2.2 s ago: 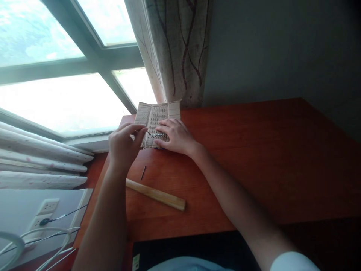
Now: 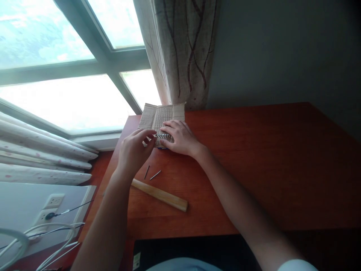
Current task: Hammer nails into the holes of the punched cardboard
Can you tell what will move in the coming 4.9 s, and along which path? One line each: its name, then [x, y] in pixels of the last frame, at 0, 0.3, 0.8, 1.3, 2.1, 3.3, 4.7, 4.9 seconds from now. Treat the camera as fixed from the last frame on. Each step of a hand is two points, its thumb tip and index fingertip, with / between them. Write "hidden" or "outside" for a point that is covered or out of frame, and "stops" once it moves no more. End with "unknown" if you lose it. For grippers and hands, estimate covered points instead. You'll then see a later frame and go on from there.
steel nail: [155, 137] [155, 136] [138, 133] [148, 167] [153, 170] stops
steel nail: hidden hidden hidden hidden hidden [144, 171] [148, 179] [148, 179]
left hand: [154, 138]/[156, 135] [154, 133]/[156, 133] [130, 131]/[129, 129] [146, 165]/[145, 166] [145, 145]/[146, 143] [142, 168]/[142, 168] [147, 155]/[147, 154] [156, 140]/[159, 137]

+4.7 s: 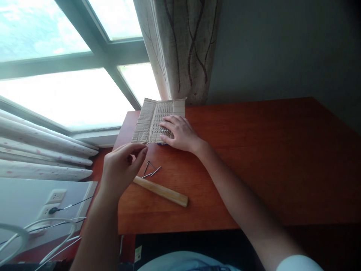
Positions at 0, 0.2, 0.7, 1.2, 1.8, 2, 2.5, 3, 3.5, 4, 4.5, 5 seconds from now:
steel nail: hidden [158, 132] [150, 123] [144, 168] [145, 173] [145, 173] [145, 173] [145, 173] [145, 173] hidden hidden hidden
steel nail: hidden hidden hidden hidden hidden hidden hidden [164, 131] [148, 152] [152, 172] stops
left hand: [147, 151]/[146, 150] [156, 136]/[159, 132] [144, 125]/[145, 123] [139, 166]/[137, 166] [134, 159]/[132, 161] [133, 152]/[132, 152] [147, 141]/[147, 140] [160, 130]/[162, 131] [143, 151]/[143, 151] [152, 172]/[154, 171] [151, 149]/[153, 148] [162, 132]/[166, 133]

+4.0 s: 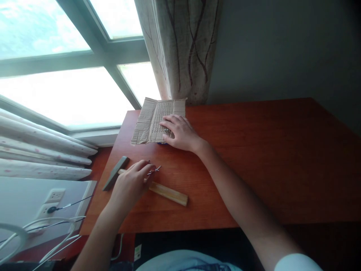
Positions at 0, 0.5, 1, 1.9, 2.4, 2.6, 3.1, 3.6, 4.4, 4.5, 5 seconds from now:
steel nail: hidden hidden [166, 131] [163, 126] [153, 163] stops
steel nail: hidden hidden hidden hidden hidden hidden hidden [169, 132] [147, 148] [147, 156] [145, 165]
left hand: [152, 171]/[154, 170] [151, 148]/[153, 147] [162, 131]/[166, 132] [157, 123]/[159, 123] [153, 163]/[154, 164] [156, 167]/[157, 168] [152, 147]/[154, 146] [164, 132]/[168, 130] [141, 143]/[141, 143] [143, 152]/[141, 153] [141, 163]/[139, 166]

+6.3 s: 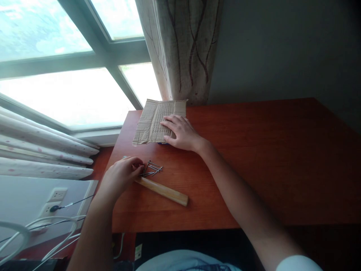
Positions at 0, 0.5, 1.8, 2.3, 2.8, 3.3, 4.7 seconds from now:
punched cardboard sheet: [160, 120] [160, 120] [160, 120] [159, 122] [149, 125] stops
left hand: [144, 167]/[142, 168] [144, 159]/[142, 161] [211, 162]/[215, 158] [215, 165]/[217, 165] [215, 165]/[216, 165] [209, 156]/[212, 155] [208, 159]/[213, 155]
right hand: [165, 137]/[161, 124] [166, 136]/[161, 124] [199, 145]/[193, 153] [179, 140]/[176, 120] [170, 145]/[164, 128] [198, 139]/[195, 140] [198, 139]/[195, 147]

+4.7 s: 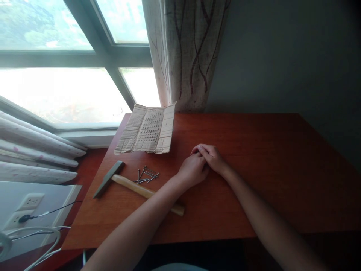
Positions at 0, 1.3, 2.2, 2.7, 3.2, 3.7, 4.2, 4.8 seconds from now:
left hand: [205, 167]/[209, 162] [205, 167]/[209, 161] [205, 167]/[209, 161] [205, 167]/[209, 162] [206, 167]/[209, 162] [206, 167]/[209, 162] [205, 167]/[209, 162] [210, 186]/[211, 185]
right hand: [197, 146]/[193, 154] [197, 147]/[193, 154] [197, 147]/[193, 154] [197, 147]/[193, 154] [197, 147]/[193, 154] [197, 147]/[193, 154] [197, 147]/[193, 155] [194, 172]/[187, 174]

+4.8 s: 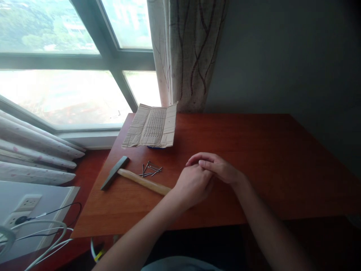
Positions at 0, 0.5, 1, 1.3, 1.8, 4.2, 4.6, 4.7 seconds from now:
punched cardboard sheet: [152, 126] [152, 126] [152, 126] [152, 126] [152, 126] hidden [162, 126] [173, 126]
hammer with wooden handle: [146, 183] [146, 183] [127, 188] [225, 140] [249, 144] [249, 152] stops
blue container: [156, 148] [156, 148] [156, 148] [156, 148] [156, 148] hidden [162, 149] [170, 150]
left hand: [210, 178]/[211, 177] [207, 235]/[218, 234] [204, 235]/[214, 234] [193, 204]/[201, 204] [187, 191]/[193, 191] unknown
right hand: [196, 163]/[189, 165] [157, 201]/[159, 188] [165, 203]/[157, 195] [238, 177]/[237, 165] [253, 161]/[255, 156] [195, 127]/[186, 128] [185, 120]/[172, 125] [194, 124]/[182, 126]

